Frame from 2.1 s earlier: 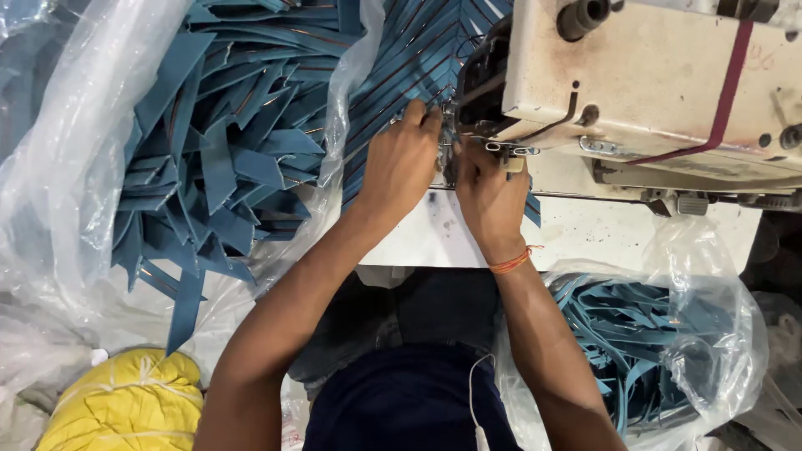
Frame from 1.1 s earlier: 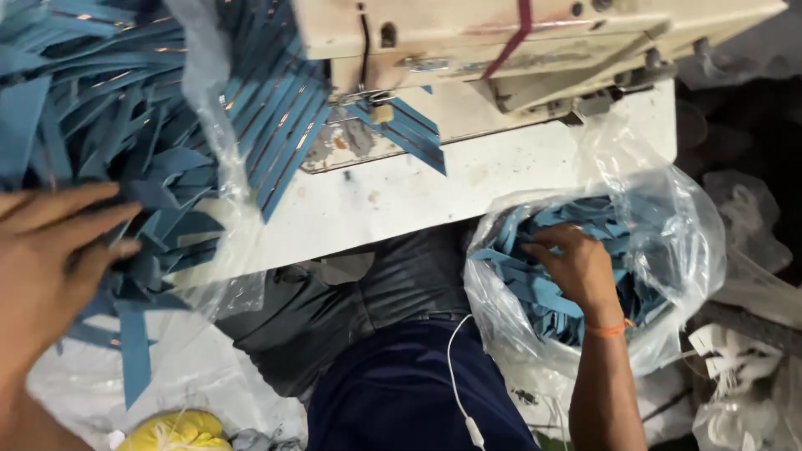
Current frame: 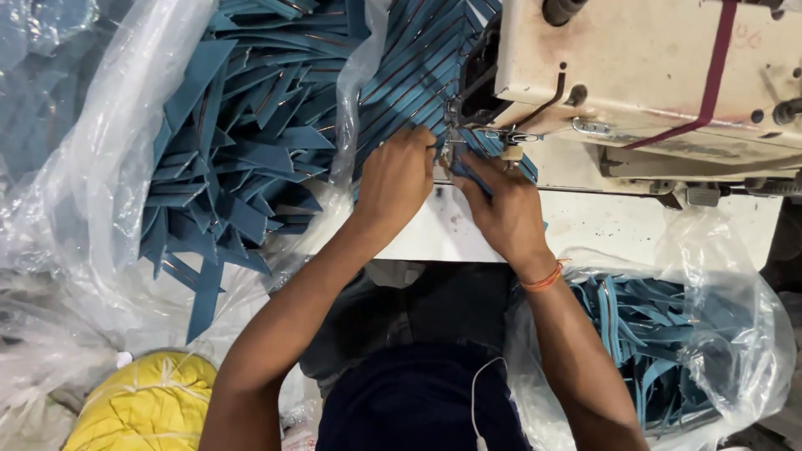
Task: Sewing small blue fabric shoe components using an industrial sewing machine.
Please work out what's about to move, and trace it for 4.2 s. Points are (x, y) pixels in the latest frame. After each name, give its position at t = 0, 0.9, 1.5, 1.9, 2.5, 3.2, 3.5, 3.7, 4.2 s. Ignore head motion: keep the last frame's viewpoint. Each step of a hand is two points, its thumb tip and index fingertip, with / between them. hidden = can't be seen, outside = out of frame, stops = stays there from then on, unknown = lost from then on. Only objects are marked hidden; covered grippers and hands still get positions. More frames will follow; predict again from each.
chain of sewn blue fabric strips: (424, 69) (415, 58) (413, 45) (434, 40) (431, 83) (431, 83) (431, 83) (431, 83) (421, 49)
blue fabric strip: (474, 163) (457, 143) (460, 135) (484, 137) hidden hidden hidden hidden hidden
blue fabric strip: hidden hidden hidden hidden hidden (610, 307) (571, 237) (473, 161) (478, 150)
left hand: (430, 151)/(428, 146) (431, 140)/(427, 139) (429, 118)/(423, 119) (442, 114)/(437, 107) (252, 173)/(253, 164) (447, 167)/(439, 151) (427, 162)/(432, 146) (424, 168)/(431, 141) (425, 160)/(430, 131)
right hand: (457, 182)/(466, 155) (465, 161)/(461, 134) (459, 148)/(466, 127) (466, 142)/(479, 126) (640, 309)/(651, 294) (614, 305)/(626, 299) (583, 247)/(574, 225) (481, 173)/(479, 154) (461, 164)/(466, 140)

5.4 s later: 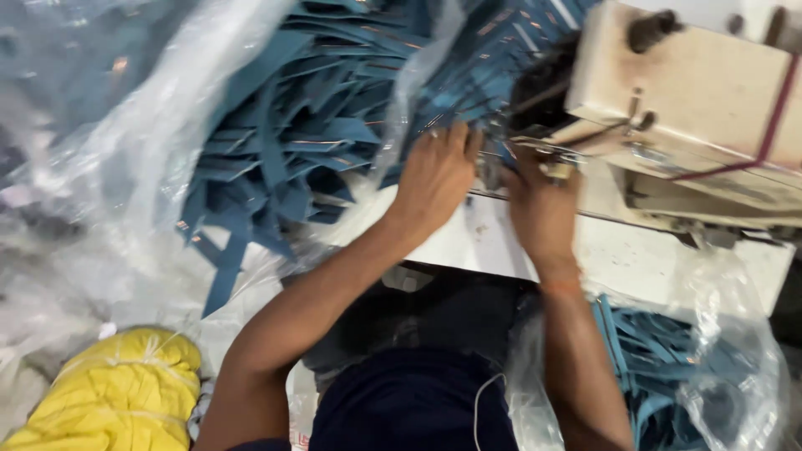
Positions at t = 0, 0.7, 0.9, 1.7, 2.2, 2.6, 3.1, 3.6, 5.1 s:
chain of sewn blue fabric strips: (491, 63) (481, 91) (481, 91) (481, 91) (493, 54) (488, 47) (495, 50) (489, 48) (475, 63)
blue fabric strip: hidden (628, 285) (587, 260) (506, 174) (499, 163) (497, 157) (502, 149) hidden hidden
left hand: (462, 157)/(467, 132) (209, 184)/(253, 162) (265, 188)/(292, 180) (479, 149)/(464, 147) (472, 142)/(464, 142) (474, 139)/(466, 132) (460, 153)/(468, 135) (463, 142)/(472, 119) (455, 168)/(457, 155)
right hand: (506, 174)/(513, 150) (634, 307)/(638, 291) (595, 282)/(595, 261) (502, 192)/(509, 167) (495, 182)/(502, 160) (497, 168)/(502, 144) (498, 156)/(502, 137) (506, 155)/(511, 142) (521, 209)/(534, 186)

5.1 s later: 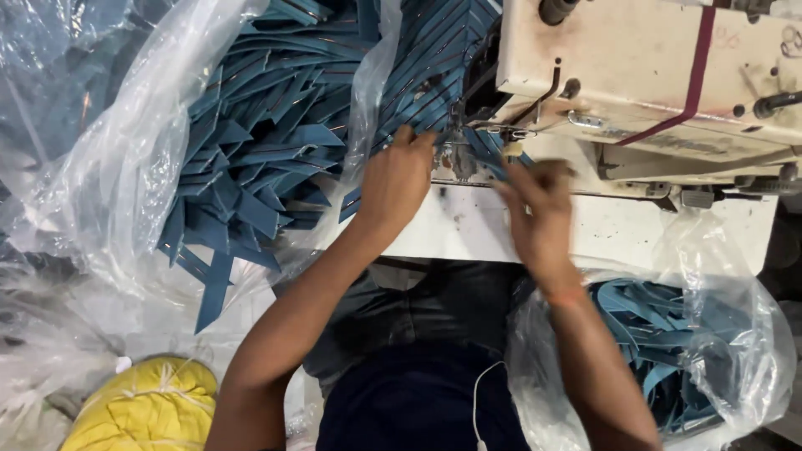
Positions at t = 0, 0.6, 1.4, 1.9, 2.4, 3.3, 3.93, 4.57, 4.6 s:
chain of sewn blue fabric strips: (436, 60) (436, 60) (439, 40) (439, 25) (451, 23) stops
blue fabric strip: (496, 170) (471, 149) (460, 132) hidden hidden hidden hidden hidden hidden
blue fabric strip: hidden hidden hidden hidden hidden (411, 130) (387, 180) (377, 188) (376, 189)
left hand: (430, 157)/(431, 145) (424, 166)/(429, 130) (427, 144)/(431, 112) (433, 134)/(432, 108) (254, 94)/(255, 76) (388, 149)/(399, 122) (414, 183)/(431, 149) (429, 181)/(435, 149) (431, 182)/(435, 150)
right hand: (498, 188)/(506, 163) (473, 171)/(475, 146) (465, 151)/(468, 125) (471, 138)/(472, 129) (640, 300)/(653, 295) (497, 198)/(484, 164) (481, 194)/(484, 166) (498, 194)/(478, 174) (497, 197)/(478, 178)

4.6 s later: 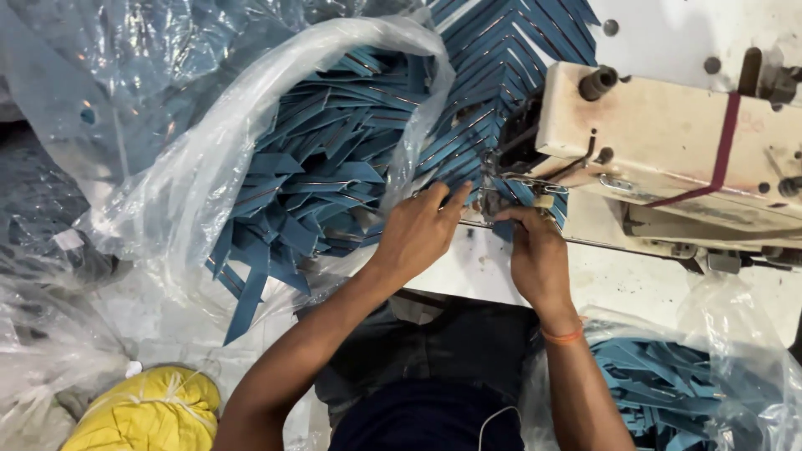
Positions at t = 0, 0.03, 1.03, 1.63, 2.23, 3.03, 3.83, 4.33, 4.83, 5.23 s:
chain of sewn blue fabric strips: (495, 85) (495, 85) (475, 83) (473, 76) (485, 70) (486, 80) (486, 80) (486, 80) (481, 76) (479, 72)
blue fabric strip: (505, 225) (503, 226) (482, 181) (480, 174) hidden hidden hidden hidden hidden hidden
blue fabric strip: hidden hidden hidden hidden hidden hidden (614, 283) (489, 194) (483, 180) (482, 176)
left hand: (457, 211)/(465, 182) (458, 212)/(465, 183) (445, 194)/(457, 164) (448, 190)/(457, 159) (461, 178)/(469, 146) (292, 158)/(287, 131) (454, 207)/(460, 177) (443, 199)/(456, 172) (445, 193)/(457, 164) (446, 184)/(457, 158)
right hand: (519, 229)/(502, 208) (518, 231)/(501, 212) (485, 196)/(485, 176) (483, 191)/(484, 172) (493, 182)/(499, 179) (649, 308)/(655, 301) (632, 305)/(626, 282) (491, 211)/(497, 191) (488, 201)/(491, 180) (485, 195)/(489, 174)

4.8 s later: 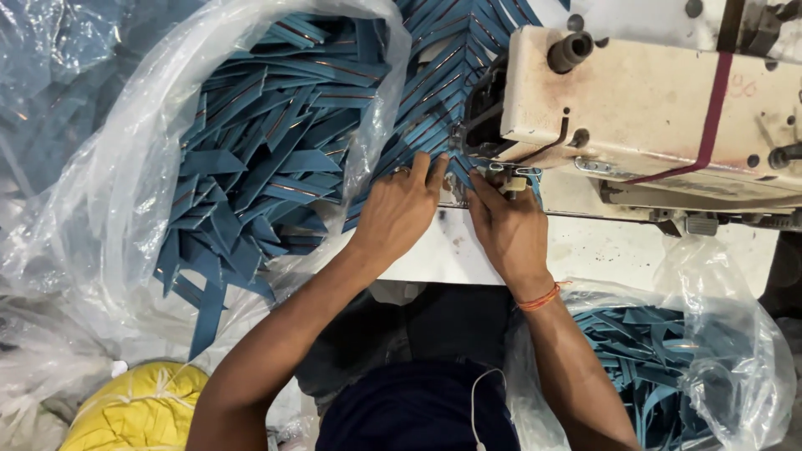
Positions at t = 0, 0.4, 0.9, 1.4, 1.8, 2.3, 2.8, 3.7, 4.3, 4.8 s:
chain of sewn blue fabric strips: (451, 73) (450, 63) (448, 78) (449, 128) (449, 128) (449, 128) (449, 128) (442, 76) (456, 76) (448, 109)
blue fabric strip: hidden hidden hidden hidden hidden (475, 195) (467, 191) (465, 165) hidden hidden
left hand: (424, 189)/(437, 156) (425, 178)/(436, 148) (425, 174)/(435, 144) (295, 182)/(300, 160) (332, 208)/(343, 195) (426, 188)/(431, 173) (426, 199)/(433, 171) (428, 175)/(434, 141) (438, 162)/(445, 127) (295, 150)/(282, 134)
right hand: (472, 196)/(474, 173) (469, 189)/(473, 166) (478, 193)/(485, 169) (598, 342)/(614, 330) (588, 340)/(599, 333) (476, 218)/(486, 191) (471, 213)/(474, 189) (471, 185)/(471, 162) (478, 170)/(481, 156) (594, 324)/(599, 312)

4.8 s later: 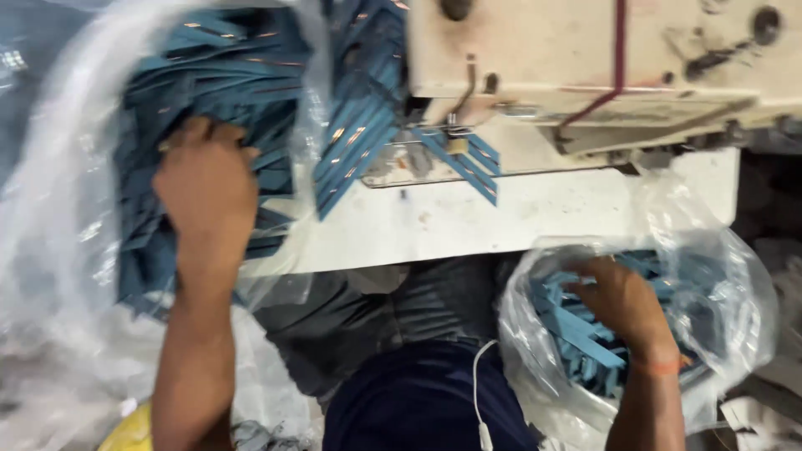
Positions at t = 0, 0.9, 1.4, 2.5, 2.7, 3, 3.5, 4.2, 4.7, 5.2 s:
chain of sewn blue fabric strips: (366, 100) (366, 100) (366, 100) (366, 100) (362, 52) (363, 49) (359, 52) (378, 91) stops
blue fabric strip: hidden hidden (602, 249) (444, 171) (444, 168) (444, 162) hidden hidden hidden hidden
blue fabric strip: hidden hidden hidden hidden hidden hidden hidden hidden (481, 213) (440, 165)
left hand: (256, 149)/(241, 136) (273, 151)/(235, 130) (256, 165)/(244, 170) (385, 182)/(395, 145) (384, 182)/(393, 142) (385, 173)/(393, 133) (387, 160)/(395, 122) (279, 125)/(278, 123) (389, 187)/(400, 146) (393, 180)/(394, 151)
right hand: (571, 283)/(576, 272) (596, 312)/(600, 303) (592, 259)/(605, 251) (421, 176)/(424, 154) (422, 170)/(422, 149) (422, 161)/(422, 142) (419, 149)/(423, 144) (550, 299)/(565, 283) (499, 231)/(497, 193) (440, 182)/(432, 159)

